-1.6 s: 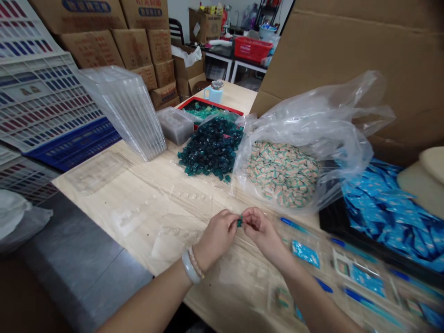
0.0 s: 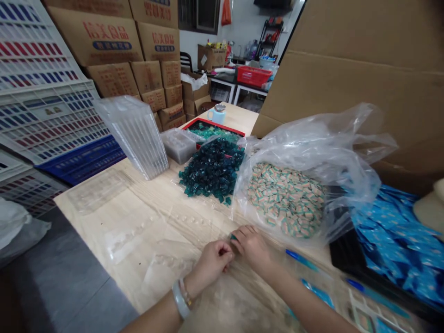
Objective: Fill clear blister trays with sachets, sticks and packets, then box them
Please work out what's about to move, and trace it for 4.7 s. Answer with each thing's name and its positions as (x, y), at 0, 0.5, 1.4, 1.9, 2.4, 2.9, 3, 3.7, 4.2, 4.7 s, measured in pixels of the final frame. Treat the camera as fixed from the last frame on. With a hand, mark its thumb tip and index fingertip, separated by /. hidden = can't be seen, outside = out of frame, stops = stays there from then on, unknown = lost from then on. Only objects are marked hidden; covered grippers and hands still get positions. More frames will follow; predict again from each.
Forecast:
small green translucent packet: hidden hidden hidden (222, 168) (218, 190) (212, 170) (213, 168) hidden hidden hidden
small green translucent packet: hidden hidden hidden hidden hidden hidden hidden hidden (213, 190) (237, 239)
right hand: (234, 239)/(232, 239) (241, 239)/(235, 232) (230, 164)/(228, 163) (227, 238)/(223, 237) (219, 194)/(219, 183) (232, 180)/(226, 177) (233, 180)/(227, 180) (233, 172)/(231, 170) (234, 179)/(233, 177) (242, 236)/(241, 242)

